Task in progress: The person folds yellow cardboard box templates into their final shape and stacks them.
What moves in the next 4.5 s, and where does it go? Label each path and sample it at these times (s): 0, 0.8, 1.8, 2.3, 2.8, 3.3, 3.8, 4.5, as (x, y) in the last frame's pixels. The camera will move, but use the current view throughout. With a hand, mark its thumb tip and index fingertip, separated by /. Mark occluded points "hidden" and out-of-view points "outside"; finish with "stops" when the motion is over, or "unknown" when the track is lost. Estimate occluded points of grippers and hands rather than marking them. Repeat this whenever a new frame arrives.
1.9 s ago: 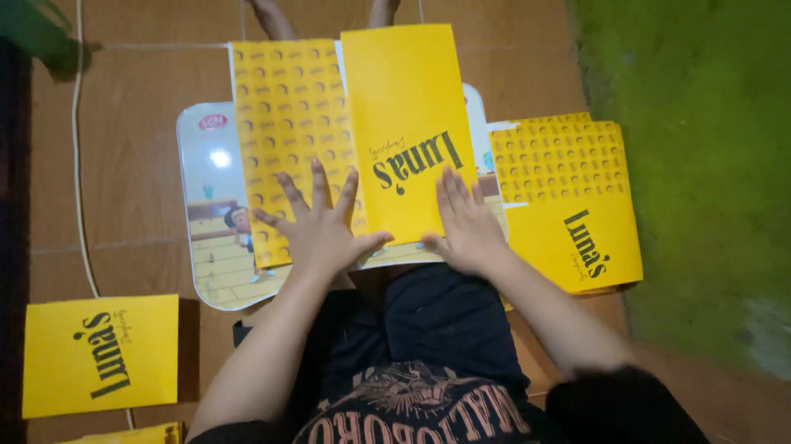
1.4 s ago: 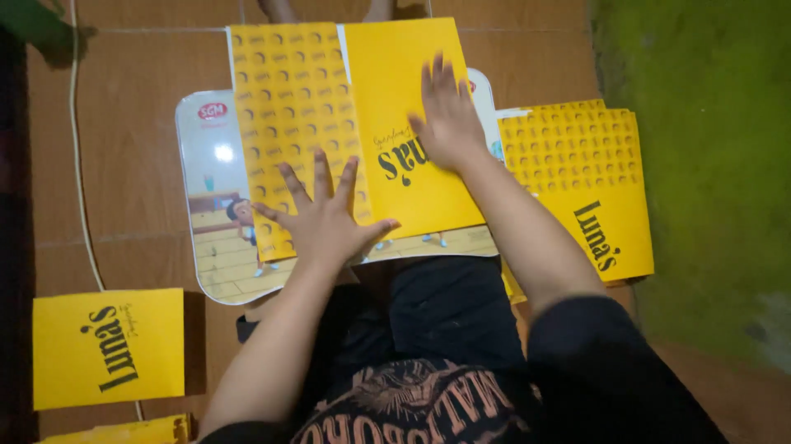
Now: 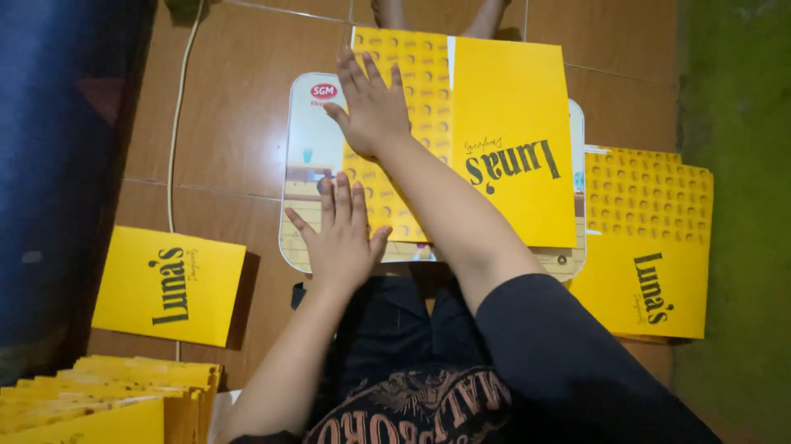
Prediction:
yellow Luna's cardboard box template: (457, 142) (461, 130) (622, 211) (663, 215) (688, 222) (668, 211) (631, 183) (611, 234)
left hand: (387, 228)/(353, 185) (383, 228)/(355, 176) (627, 282)/(649, 163) (644, 265)/(594, 285) (679, 288)/(639, 323) (619, 282)/(689, 241) (680, 308)/(698, 257) outside
right hand: (328, 104)/(341, 57) (534, 236)/(538, 218) (775, 296)/outside (756, 284)/outside (759, 274)/outside (751, 253)/outside (640, 359)/(781, 273) (679, 275)/(663, 253)

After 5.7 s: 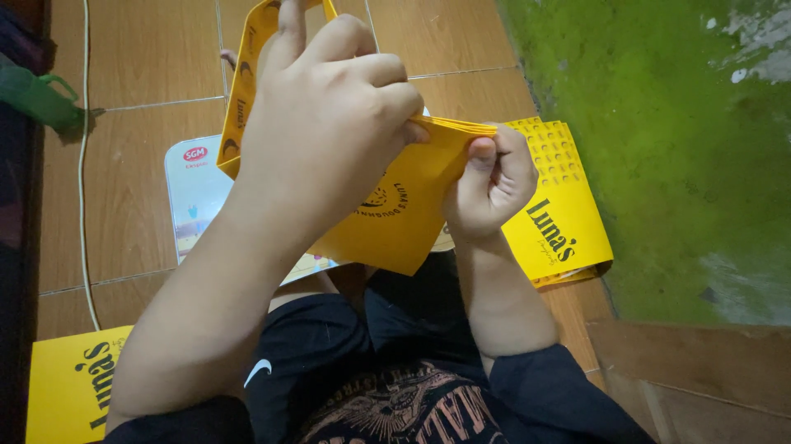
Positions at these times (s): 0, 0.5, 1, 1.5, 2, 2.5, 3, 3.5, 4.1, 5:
yellow Luna's cardboard box template: (395, 179) (400, 179) (362, 161) (355, 186) (349, 199) (346, 196) (340, 204) (328, 219) (344, 206) (374, 180)
left hand: (419, 112)/(399, 104) (423, 112)/(398, 103) (347, 160)/(229, 61) (278, 268)/(306, 162) (251, 147)/(233, 104) (241, 137)/(239, 132) (249, 147)/(247, 157) (230, 179)/(245, 155) (307, 180)/(300, 164) (341, 191)/(309, 158)
right hand: (481, 143)/(465, 141) (483, 136)/(470, 152) (475, 129)/(473, 127) (465, 120)/(461, 115) (476, 121)/(469, 117) (474, 120)/(468, 112) (382, 148)/(411, 114) (313, 149)/(347, 149) (318, 133)/(355, 140) (393, 191)/(415, 155)

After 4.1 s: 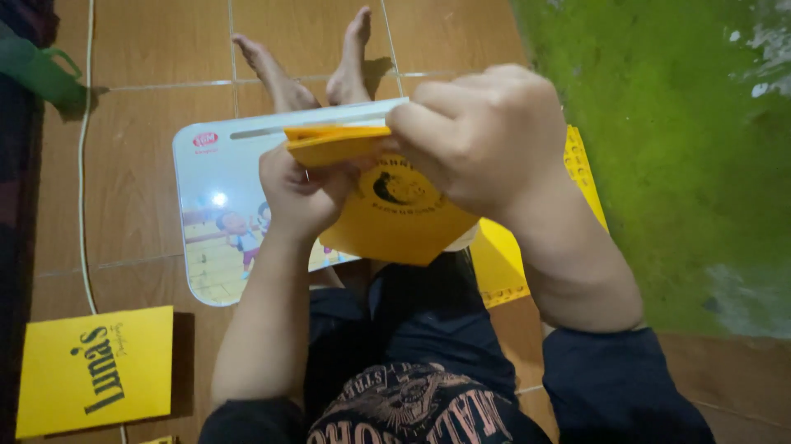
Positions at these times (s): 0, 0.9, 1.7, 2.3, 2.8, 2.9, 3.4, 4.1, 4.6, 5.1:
yellow Luna's cardboard box template: (393, 191) (407, 170) (367, 224) (367, 226) (374, 218) (373, 216) (369, 218) stops
left hand: (350, 165)/(347, 149) (375, 179)/(347, 145) (346, 212)/(294, 177) (347, 158)/(320, 132) (362, 155)/(333, 126) (356, 156)/(331, 127) (314, 236)/(329, 222) (328, 247)/(323, 214) stops
right hand: (385, 117)/(422, 126) (424, 182)/(447, 148) (383, 209)/(406, 158) (371, 208)/(378, 175) (380, 189)/(365, 162) (410, 206)/(392, 197) (413, 204)/(399, 202) (410, 228)/(404, 203) stops

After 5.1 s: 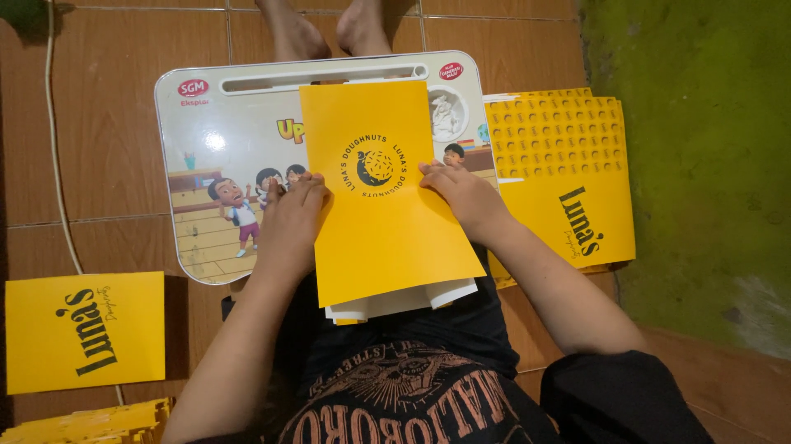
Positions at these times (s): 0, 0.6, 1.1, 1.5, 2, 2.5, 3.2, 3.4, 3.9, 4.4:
left hand: (336, 230)/(329, 194) (335, 231)/(329, 196) (328, 207)/(326, 200) (314, 189)/(312, 188) (285, 141)/(288, 132) (301, 152)/(294, 132) (290, 186)/(271, 172) (287, 171)/(278, 164) (324, 204)/(319, 224) (330, 217)/(324, 228)
right hand: (425, 217)/(422, 185) (425, 217)/(424, 186) (430, 189)/(424, 184) (427, 169)/(431, 131) (429, 168)/(428, 135) (454, 199)/(446, 170) (441, 194)/(421, 167) (444, 199)/(420, 172) (426, 211)/(435, 212) (427, 218)/(428, 218)

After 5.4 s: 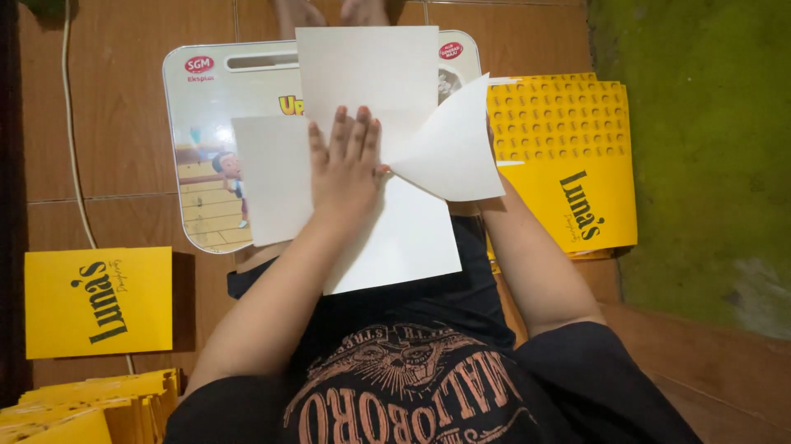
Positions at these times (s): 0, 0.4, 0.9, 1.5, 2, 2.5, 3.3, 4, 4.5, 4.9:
left hand: (385, 163)/(369, 118) (389, 167)/(367, 118) (391, 203)/(344, 150) (385, 219)/(358, 175) (381, 212)/(361, 175) (374, 210)/(357, 179) (416, 190)/(399, 151) (416, 194)/(398, 153) (418, 185)/(397, 151) (424, 181)/(402, 148)
right hand: (429, 123)/(441, 110) (434, 131)/(436, 99) (377, 123)/(397, 79) (349, 153)/(388, 87) (309, 110)/(361, 65) (377, 218)/(384, 168) (429, 233)/(430, 197) (400, 141)/(418, 106) (410, 166)/(438, 125) (440, 190)/(488, 153)

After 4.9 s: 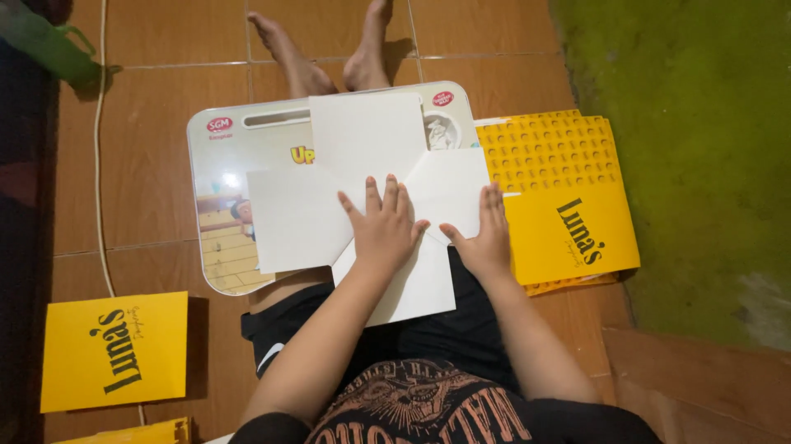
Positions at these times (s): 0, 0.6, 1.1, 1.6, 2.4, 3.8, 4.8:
left hand: (425, 218)/(402, 188) (430, 219)/(426, 187) (395, 180)/(394, 151) (429, 187)/(422, 158) (427, 189)/(425, 166) (247, 207)/(229, 197) (393, 232)/(361, 185)
right hand: (441, 226)/(486, 189) (439, 234)/(460, 201) (404, 250)/(404, 237) (425, 206)/(462, 154) (427, 193)/(423, 165) (316, 221)/(312, 191) (354, 165)/(355, 129)

